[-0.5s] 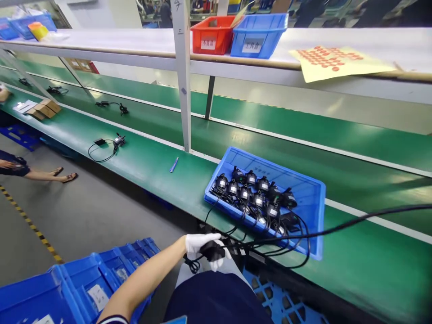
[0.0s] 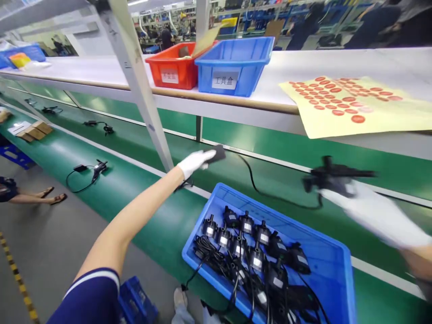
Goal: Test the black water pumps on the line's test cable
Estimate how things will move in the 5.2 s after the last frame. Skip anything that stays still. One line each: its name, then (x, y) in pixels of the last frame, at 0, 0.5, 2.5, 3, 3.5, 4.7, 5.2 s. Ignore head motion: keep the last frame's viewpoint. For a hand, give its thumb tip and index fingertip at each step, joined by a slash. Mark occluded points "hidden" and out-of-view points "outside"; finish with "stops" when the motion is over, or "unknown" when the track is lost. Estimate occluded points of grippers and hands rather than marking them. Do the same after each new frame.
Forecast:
black water pump with cable: (331, 178) (237, 170) (172, 220) stops
black water pump with cable: (231, 219) (231, 219) outside outside outside hidden outside
left hand: (214, 152)/(215, 158) (205, 157)/(201, 156) outside unknown

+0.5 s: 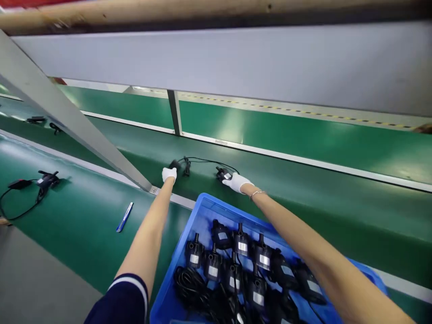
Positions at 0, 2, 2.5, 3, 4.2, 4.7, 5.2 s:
black water pump with cable: (221, 236) hidden hidden hidden hidden hidden (279, 195)

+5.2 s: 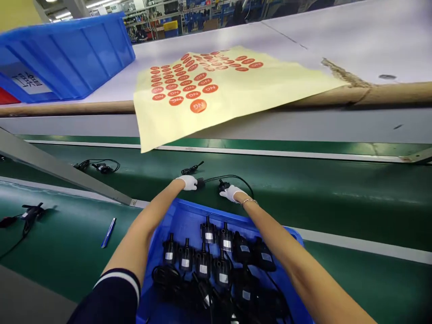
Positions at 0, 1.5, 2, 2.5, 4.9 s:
black water pump with cable: (224, 187) (114, 172) stops
black water pump with cable: (209, 233) outside hidden hidden (250, 187)

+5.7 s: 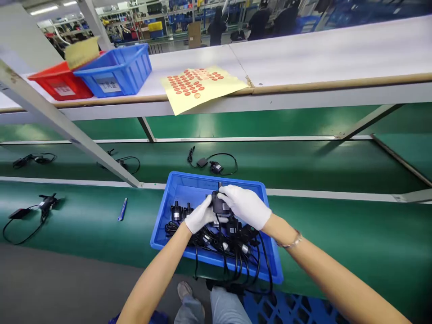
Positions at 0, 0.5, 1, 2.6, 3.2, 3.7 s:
black water pump with cable: (221, 203) (202, 287) outside outside outside outside
left hand: (210, 193)/(220, 199) (185, 295)/(206, 316) unknown
right hand: (221, 196)/(220, 197) outside outside outside outside outside

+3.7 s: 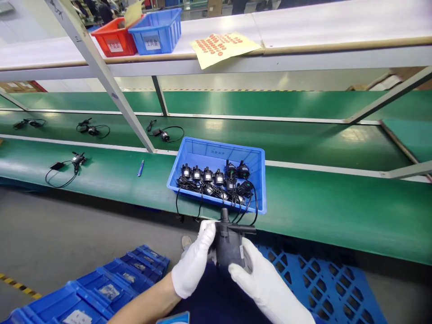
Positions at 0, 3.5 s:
black water pump with cable: (229, 248) (247, 125)
left hand: (212, 225)/(225, 222) (227, 119)/(223, 119)
right hand: (226, 261)/(221, 239) (242, 134)/(247, 135)

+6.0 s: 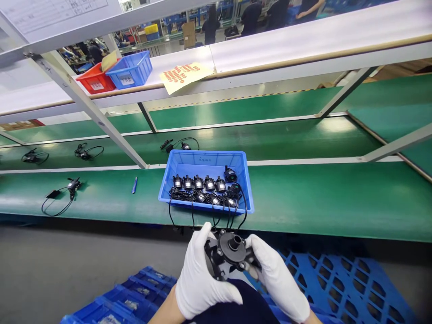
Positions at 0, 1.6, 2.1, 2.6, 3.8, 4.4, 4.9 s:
black water pump with cable: (229, 251) hidden hidden (277, 123) (218, 140) stops
black water pump with cable: (230, 175) (230, 175) (230, 175) (230, 175) (227, 169) (214, 217) (211, 250)
left hand: (240, 303)/(207, 225) (197, 243)/(215, 272) (192, 212)/(199, 185) (231, 117)/(233, 108) (222, 159)/(223, 162) (207, 208)/(219, 212) (199, 236)/(213, 232)

